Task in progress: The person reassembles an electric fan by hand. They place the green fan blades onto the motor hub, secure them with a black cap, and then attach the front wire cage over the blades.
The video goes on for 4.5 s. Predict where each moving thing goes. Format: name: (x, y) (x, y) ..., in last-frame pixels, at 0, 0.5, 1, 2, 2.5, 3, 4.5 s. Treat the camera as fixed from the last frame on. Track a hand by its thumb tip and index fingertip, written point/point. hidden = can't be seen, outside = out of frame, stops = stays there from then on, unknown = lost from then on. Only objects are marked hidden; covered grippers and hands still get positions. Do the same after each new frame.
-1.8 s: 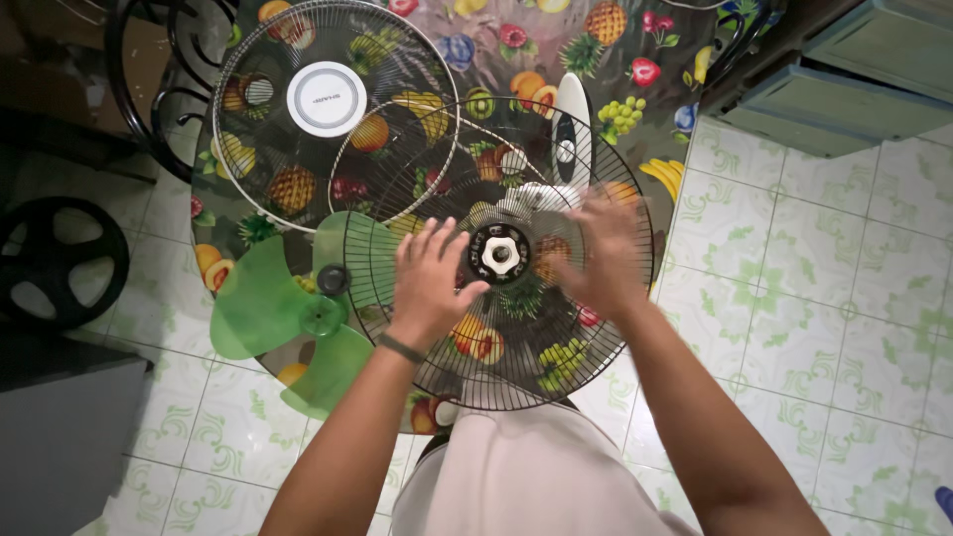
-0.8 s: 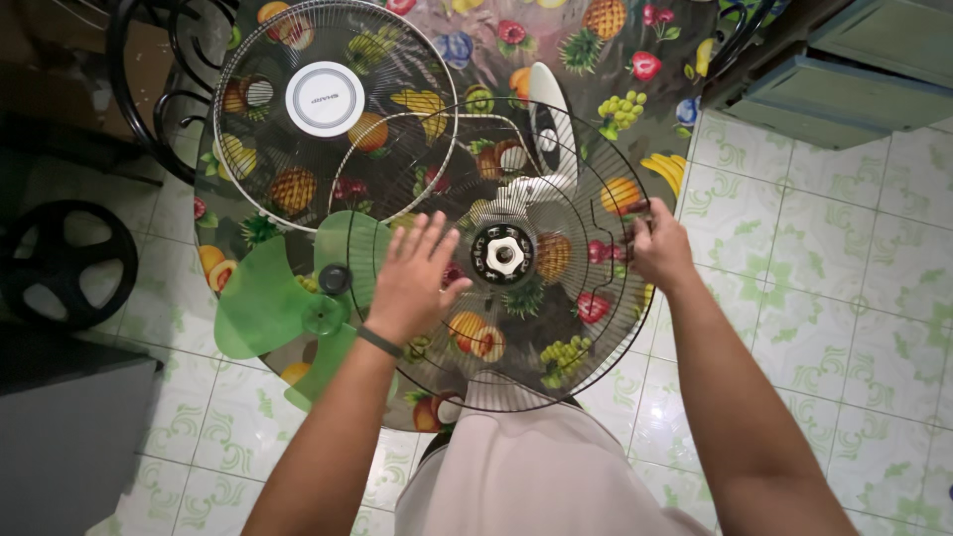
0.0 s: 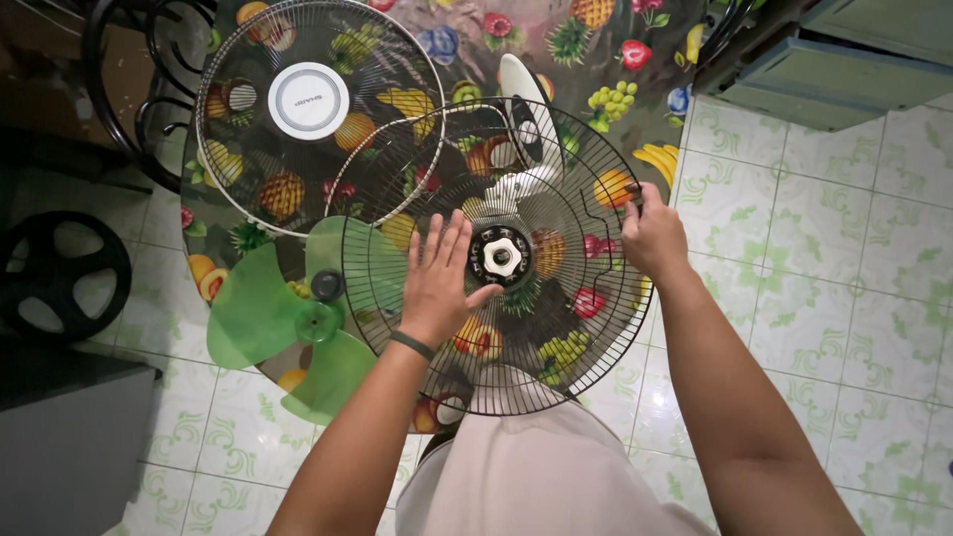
left hand: (499, 289)/(463, 221) (497, 287)/(473, 226) (498, 294)/(480, 228) (495, 293)/(471, 228) (494, 308)/(458, 260) (471, 335)/(455, 301) (336, 368)/(317, 352)
right hand: (628, 204)/(632, 188) (616, 208)/(630, 170) (494, 279)/(497, 243) (488, 280)/(506, 234) (525, 293)/(529, 266) (524, 300)/(530, 282) (498, 354)/(505, 314)

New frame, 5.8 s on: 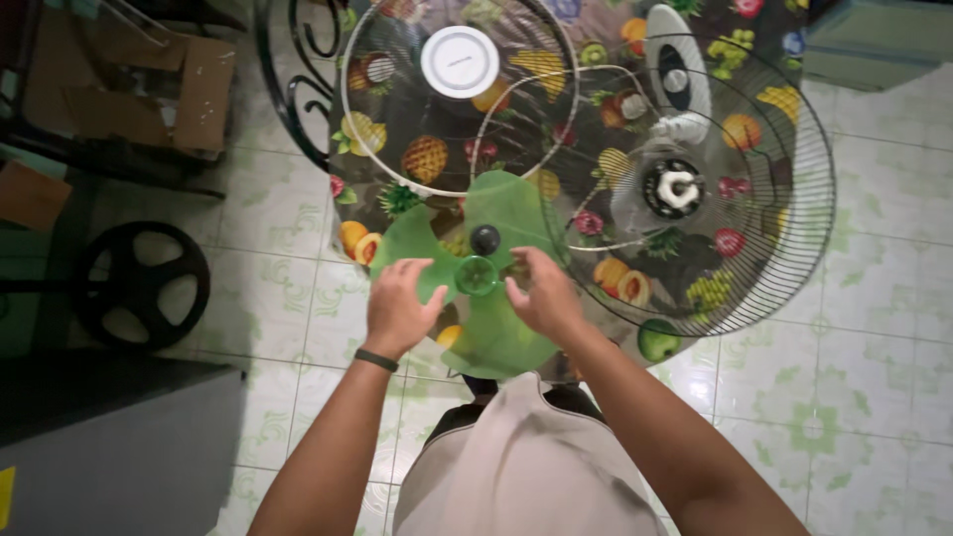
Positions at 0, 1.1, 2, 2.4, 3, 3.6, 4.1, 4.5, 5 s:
green three-blade fan propeller: (475, 275) (467, 281) (458, 296) (457, 294) (436, 287) (419, 260) (488, 226) (568, 218) (635, 220)
black blade cap: (484, 238) (490, 246) (585, 326) (584, 328) (594, 323) (594, 323) hidden hidden hidden
left hand: (443, 290)/(429, 262) (455, 300)/(449, 270) (456, 322)/(478, 285) (457, 321)/(477, 285) (443, 316)/(453, 271) (436, 279)/(411, 229) (503, 254)/(498, 198) (580, 250)/(596, 195) (642, 255)/(666, 190)
right hand: (507, 280)/(514, 252) (487, 256)/(504, 240) (572, 333)/(592, 320) (571, 333)/(596, 314) (491, 309)/(499, 284) (480, 279)/(491, 275) (558, 253)/(565, 251) (637, 257)/(647, 259) (703, 270)/(706, 272)

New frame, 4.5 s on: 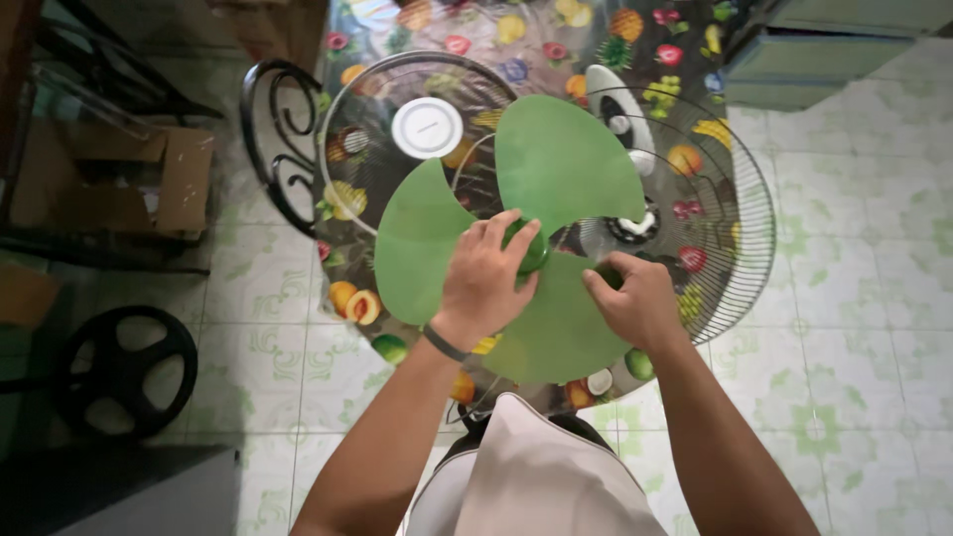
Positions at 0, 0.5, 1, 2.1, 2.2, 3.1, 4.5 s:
green three-blade fan propeller: (521, 247) (589, 239) (639, 221) (641, 222) (642, 219) (651, 201) (652, 212)
left hand: (532, 274)/(535, 223) (590, 271)/(597, 210) (628, 251)/(624, 194) (645, 255)/(640, 190) (641, 254)/(639, 191) (631, 233)/(634, 182) (648, 239)/(641, 185)
right hand: (586, 274)/(598, 274) (649, 277)/(655, 279) (697, 255)/(702, 258) (690, 266)/(691, 268) (694, 264)/(695, 272) (701, 243)/(703, 252) (666, 239)/(664, 187)

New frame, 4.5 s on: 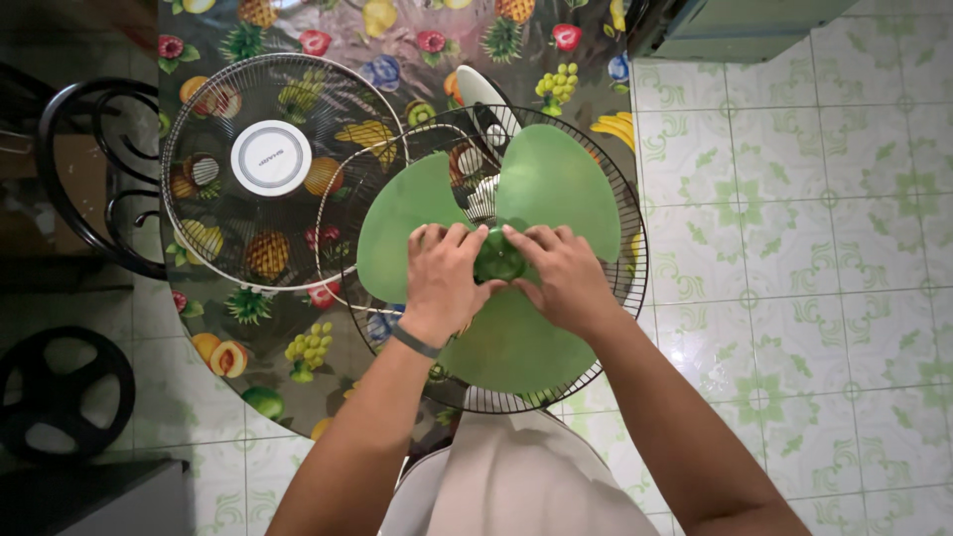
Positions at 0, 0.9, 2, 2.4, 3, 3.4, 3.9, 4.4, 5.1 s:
left hand: (499, 285)/(485, 227) (490, 284)/(492, 224) (505, 291)/(476, 229) (499, 291)/(485, 223) (505, 285)/(466, 237) (505, 283)/(466, 247) (502, 282)/(464, 254) stops
right hand: (517, 284)/(507, 230) (513, 285)/(512, 236) (552, 249)/(567, 233) (551, 282)/(559, 284) (536, 255)/(555, 247) (530, 251)/(549, 245) (515, 286)/(509, 232) (513, 294)/(517, 243) (515, 291)/(510, 230)

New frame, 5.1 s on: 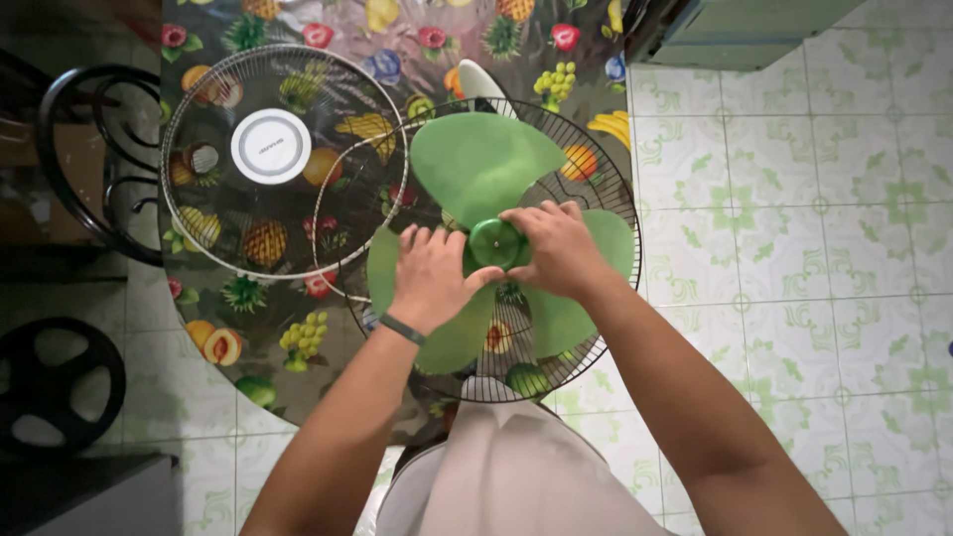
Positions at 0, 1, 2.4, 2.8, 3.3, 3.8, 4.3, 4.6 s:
left hand: (499, 274)/(458, 243) (499, 258)/(483, 204) (484, 271)/(489, 229) (489, 266)/(477, 213) (453, 303)/(448, 235) (427, 277)/(448, 234) (440, 282)/(449, 238) (442, 275)/(452, 236)
right hand: (509, 279)/(505, 219) (506, 260)/(497, 212) (497, 265)/(503, 214) (496, 262)/(503, 210) (543, 260)/(554, 253) (502, 263)/(531, 251) (473, 272)/(518, 237) (479, 277)/(519, 242)

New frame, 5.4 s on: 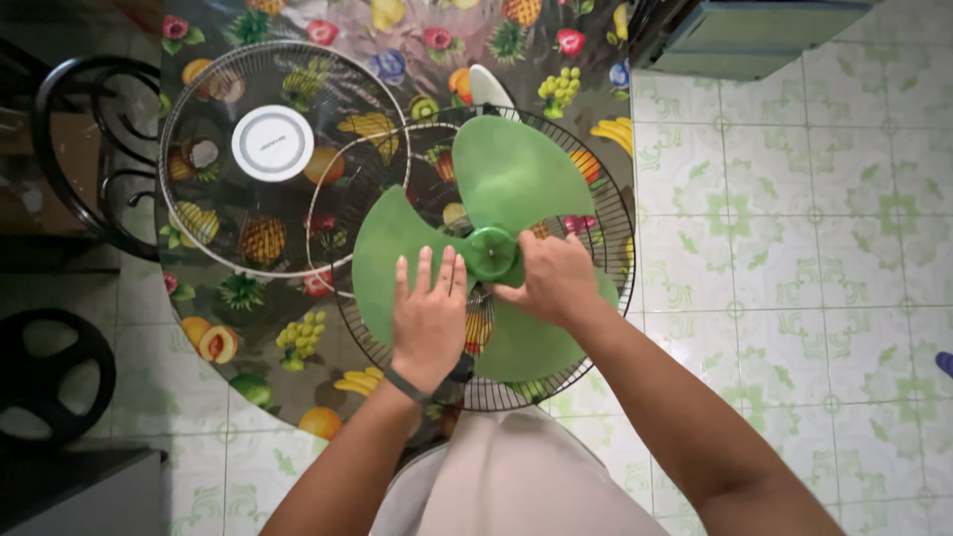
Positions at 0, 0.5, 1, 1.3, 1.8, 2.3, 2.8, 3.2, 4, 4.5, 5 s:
green three-blade fan propeller: (490, 253) (494, 250) (539, 232) (553, 222) (595, 222) (664, 236) (625, 244) (622, 242) (520, 272) (497, 272) (485, 268)
left hand: (454, 294)/(455, 256) (460, 300)/(464, 265) (465, 325)/(478, 298) (428, 299)/(389, 253) (445, 285)/(440, 253) (499, 291)/(485, 251) (504, 282)/(484, 252) (490, 274)/(485, 262) (471, 275)/(475, 261) (407, 287)/(413, 274) (336, 258)/(325, 236)
right hand: (494, 292)/(527, 251) (492, 289)/(528, 249) (527, 271)/(568, 236) (540, 261)/(583, 233) (572, 259)/(622, 238) (633, 266)/(686, 260) (599, 276)/(647, 266) (595, 275)/(645, 265) (514, 315)/(552, 268) (494, 313)/(528, 268) (479, 311)/(520, 273)

